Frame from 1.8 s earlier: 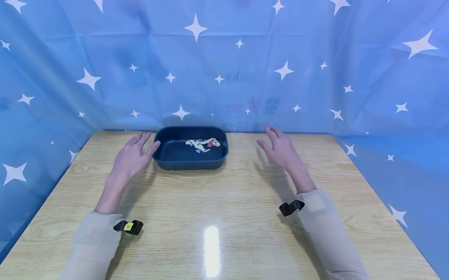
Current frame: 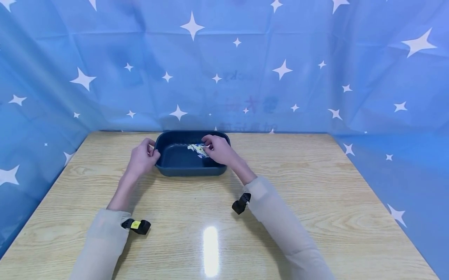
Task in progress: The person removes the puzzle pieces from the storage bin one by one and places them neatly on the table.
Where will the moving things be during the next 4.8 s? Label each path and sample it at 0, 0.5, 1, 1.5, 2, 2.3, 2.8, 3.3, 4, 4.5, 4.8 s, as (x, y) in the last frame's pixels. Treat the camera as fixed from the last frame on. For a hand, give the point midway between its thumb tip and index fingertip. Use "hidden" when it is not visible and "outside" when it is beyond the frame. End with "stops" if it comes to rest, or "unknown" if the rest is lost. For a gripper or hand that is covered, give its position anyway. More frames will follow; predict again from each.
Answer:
dark blue storage bin: (192, 153) (195, 158) (196, 158) (195, 158) (196, 158) (200, 158) (203, 159) stops
large white and blue puzzle piece: (201, 150) (202, 155) (201, 156) (200, 152) (214, 141) (234, 134) (250, 148) (254, 151) stops
left hand: (160, 149) (163, 154) (163, 155) (163, 155) (163, 155) (167, 156) (171, 156) (174, 156) stops
right hand: (208, 144) (208, 153) (209, 159) (206, 153) (221, 142) (242, 135) (259, 148) (265, 149) (248, 136) (223, 151) (218, 158)

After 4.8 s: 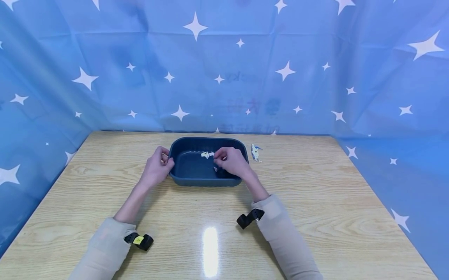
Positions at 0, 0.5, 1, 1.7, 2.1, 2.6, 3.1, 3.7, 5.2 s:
tiny pale pink puzzle piece: (215, 169) (214, 170) (215, 170) (214, 157) (237, 142) (257, 150) (262, 158) (262, 160) (260, 161)
right hand: (220, 160) (220, 169) (221, 171) (221, 156) (243, 140) (263, 148) (268, 154) (269, 155) (223, 153)

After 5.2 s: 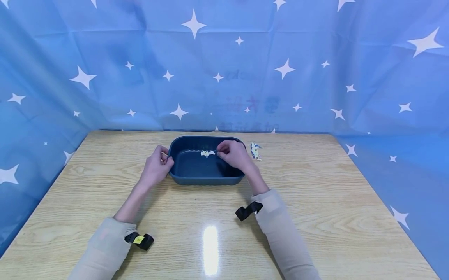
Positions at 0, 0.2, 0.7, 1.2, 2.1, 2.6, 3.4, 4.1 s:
curved purple puzzle piece: hidden (219, 154) (219, 158) (219, 159) (219, 155) (224, 143) (263, 143) (266, 151)
right hand: (223, 152) (224, 154) (226, 158) (224, 159) (222, 150) (231, 139) (271, 141) (277, 151)

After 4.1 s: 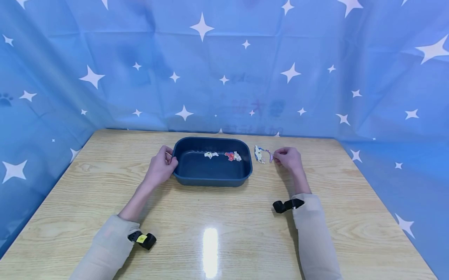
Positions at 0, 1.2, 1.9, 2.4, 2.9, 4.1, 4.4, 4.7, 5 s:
red and pink puzzle piece: (230, 156) (230, 156) (227, 157) (225, 158) (224, 161) (224, 146) (230, 143) (245, 141) (259, 142)
right hand: (280, 154) (255, 140) (232, 149) (230, 157) (229, 163) (231, 143) (238, 139) (255, 138) (267, 140)

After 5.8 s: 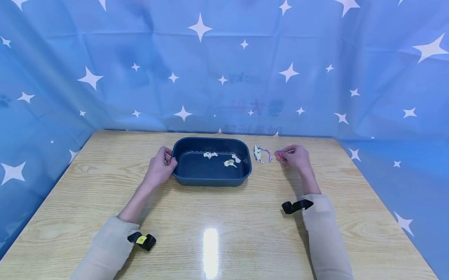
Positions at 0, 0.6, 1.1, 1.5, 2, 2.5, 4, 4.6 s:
small white and yellow puzzle piece: (229, 163) (229, 163) (229, 163) (229, 163) (229, 163) (229, 163) (221, 167) (222, 169)
right hand: (287, 153) (287, 153) (273, 144) (255, 143) (238, 150) (229, 158) (225, 167) (226, 169)

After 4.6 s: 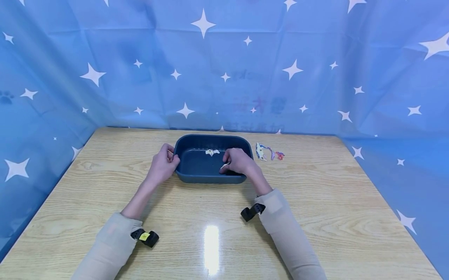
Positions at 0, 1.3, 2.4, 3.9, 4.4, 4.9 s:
small white and yellow puzzle piece: (224, 166) (251, 133) (286, 152) hidden (286, 155) (286, 155)
right hand: (228, 167) (259, 137) (295, 155) (270, 141) (245, 144) (234, 152)

